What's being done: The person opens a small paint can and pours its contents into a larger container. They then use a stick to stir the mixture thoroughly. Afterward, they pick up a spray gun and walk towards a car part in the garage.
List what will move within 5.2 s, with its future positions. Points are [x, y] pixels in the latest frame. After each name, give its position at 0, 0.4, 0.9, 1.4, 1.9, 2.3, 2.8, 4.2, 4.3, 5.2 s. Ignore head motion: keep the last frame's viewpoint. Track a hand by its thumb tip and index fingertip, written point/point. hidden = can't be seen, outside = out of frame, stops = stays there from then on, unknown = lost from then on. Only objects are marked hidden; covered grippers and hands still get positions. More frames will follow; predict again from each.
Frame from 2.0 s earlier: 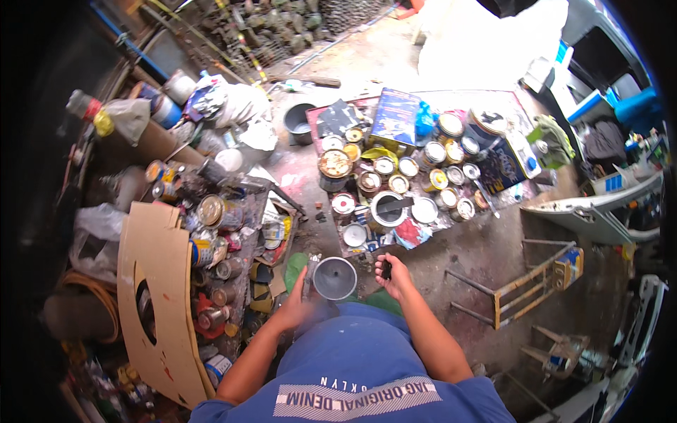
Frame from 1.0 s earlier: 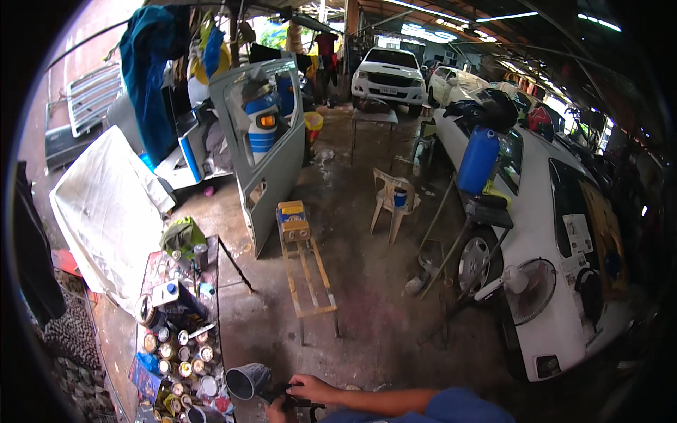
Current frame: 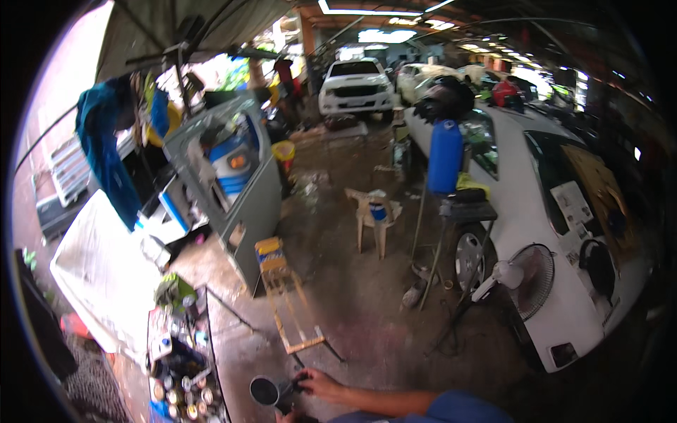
spray gun with metal cup: [271, 393] [286, 409] outside outside outside outside stops
dark mesh straining cloth: [300, 378] [314, 386] [296, 410] outside outside outside outside [299, 411] stops
left hand: [292, 411]/[293, 405] outside/[289, 416] outside outside outside outside outside [281, 422]/[291, 422] [280, 421]/[289, 418] [303, 421]/[301, 419]
right hand: [296, 384]/[292, 378] [311, 384]/[306, 381] [298, 403]/[293, 404] outside outside/[298, 421] outside [304, 415]/[304, 417] [303, 403]/[303, 405] [301, 403]/[301, 404] [303, 404]/[306, 410]

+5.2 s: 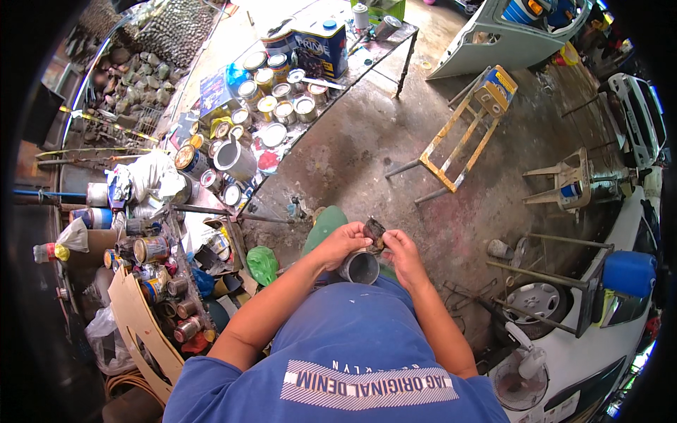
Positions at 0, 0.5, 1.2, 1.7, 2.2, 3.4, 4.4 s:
right hand: [394, 230]/[385, 234] [400, 229]/[395, 228] [400, 235]/[392, 235] [377, 238]/[379, 225] [394, 225]/[391, 227] [378, 236]/[376, 239] [384, 228]/[380, 232]

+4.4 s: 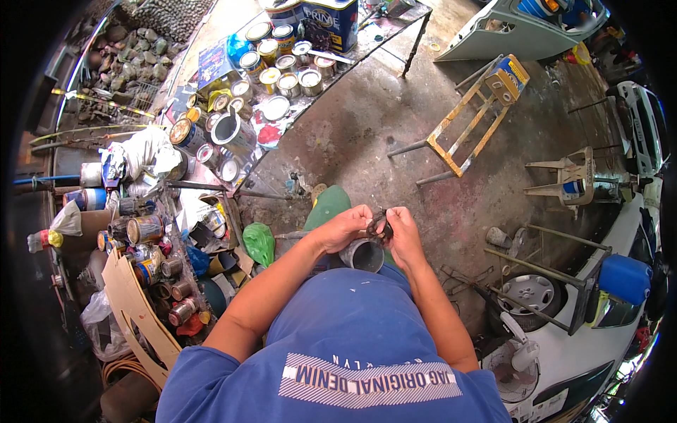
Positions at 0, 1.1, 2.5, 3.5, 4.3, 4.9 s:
spray gun with metal cup: [363, 256] [363, 256] [363, 256] [352, 237] [353, 212] [341, 233]
dark mesh straining cloth: [379, 226] [378, 224] [361, 252] [355, 236] [354, 209] [345, 236]
left hand: [370, 220]/[369, 221] [372, 215]/[371, 218] [353, 239]/[358, 235] [359, 256]/[354, 213] [370, 247]/[348, 182] [372, 263]/[334, 203]
right hand: [391, 210]/[386, 214] [386, 218]/[385, 222] [377, 246]/[376, 246] [372, 249]/[372, 239] [373, 238]/[382, 227] [368, 260]/[366, 230]

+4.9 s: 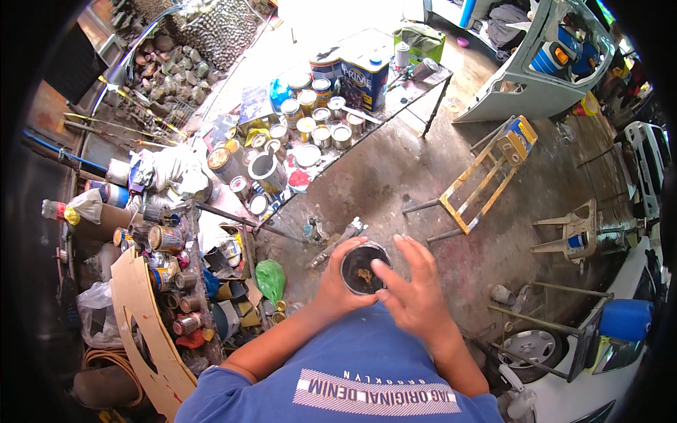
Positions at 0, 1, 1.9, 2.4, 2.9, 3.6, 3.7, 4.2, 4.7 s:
spray gun with metal cup: [362, 266] [363, 281] [358, 286] [316, 253] [250, 238] [227, 234] [227, 231] [226, 230] [223, 237]
dark mesh straining cloth: [365, 269] [368, 277] [365, 282] [327, 253] [269, 239] [238, 234] [243, 232] [250, 240] [242, 258]
left hand: [383, 297]/[358, 243] [381, 305]/[361, 259] [378, 314]/[362, 264] [353, 285]/[326, 237] [294, 265]/[267, 225] [273, 254]/[240, 223] [273, 252]/[240, 222] [273, 253]/[233, 227] [269, 265]/[226, 245]
right hand: [382, 291]/[383, 265] [369, 316]/[370, 291] [361, 304]/[363, 277] [326, 278]/[328, 254] [273, 258]/[271, 242] [253, 256]/[238, 232] [254, 261]/[241, 237] [272, 197]/[269, 168] [273, 194]/[272, 154]

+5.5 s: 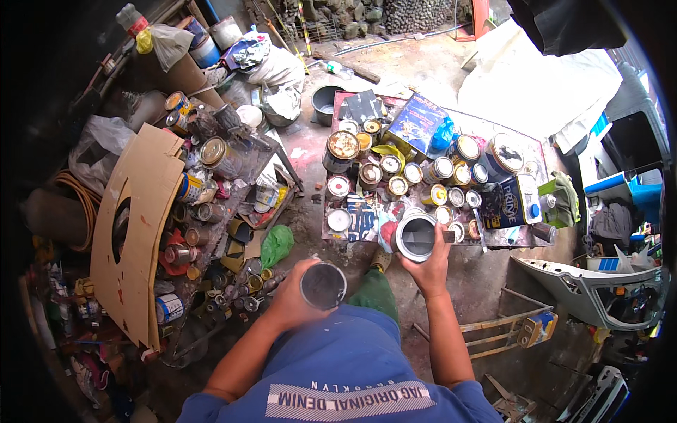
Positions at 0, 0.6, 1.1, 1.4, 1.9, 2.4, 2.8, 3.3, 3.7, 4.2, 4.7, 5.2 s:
spray gun with metal cup: [323, 287] [350, 287] [364, 298] [365, 301] [368, 303] [371, 304] [372, 310] [370, 318] stops
dark mesh straining cloth: [323, 287] [352, 287] [368, 299] [369, 302] [371, 304] [375, 305] [375, 311] [374, 318] stops
open can of grey paint with stir stick: [418, 237] [409, 284] [394, 299] [388, 306] [388, 306] [394, 305] [394, 313] [387, 326] [392, 326] [385, 326] stops
left hand: [333, 311]/[317, 261] [349, 310]/[352, 261] [361, 322]/[369, 266] [362, 325]/[370, 271] [366, 326]/[373, 272] [367, 327]/[376, 272] [370, 331]/[377, 279] [368, 337]/[375, 285] [367, 342]/[377, 289] unknown
right hand: [402, 257]/[437, 225] [416, 318]/[424, 255] [425, 339]/[400, 267] [424, 344]/[388, 274] [425, 348]/[384, 275] [430, 342]/[389, 273] [431, 348]/[387, 282] [421, 348]/[391, 298] [429, 360]/[386, 297] [415, 354]/[391, 298] [414, 347]/[395, 296] [414, 340]/[399, 297]

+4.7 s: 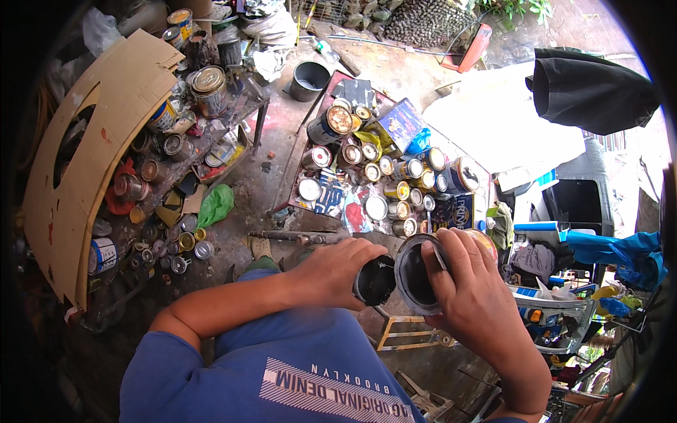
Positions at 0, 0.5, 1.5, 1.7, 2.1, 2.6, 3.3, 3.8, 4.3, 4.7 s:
spray gun with metal cup: [371, 279] [371, 280] [371, 282] [371, 282] [371, 282] [374, 283] [366, 269] [326, 234] [313, 217] [326, 211]
dark mesh straining cloth: [374, 280] [375, 281] [376, 284] [375, 284] [376, 283] [379, 284] [369, 270] [326, 234] [310, 215] [326, 211]
open can of grey paint with stir stick: [432, 273] [433, 274] [432, 277] [431, 277] [431, 275] [433, 276] [422, 274] [394, 222] [348, 181] [349, 187]
right hand: [437, 300]/[435, 251] [441, 292]/[438, 253] [440, 294]/[437, 256] [440, 293]/[436, 257] [440, 292]/[438, 263] [439, 314]/[432, 251] [410, 304]/[449, 252] [372, 238]/[417, 217] [331, 191]/[364, 177] [333, 203]/[362, 180]

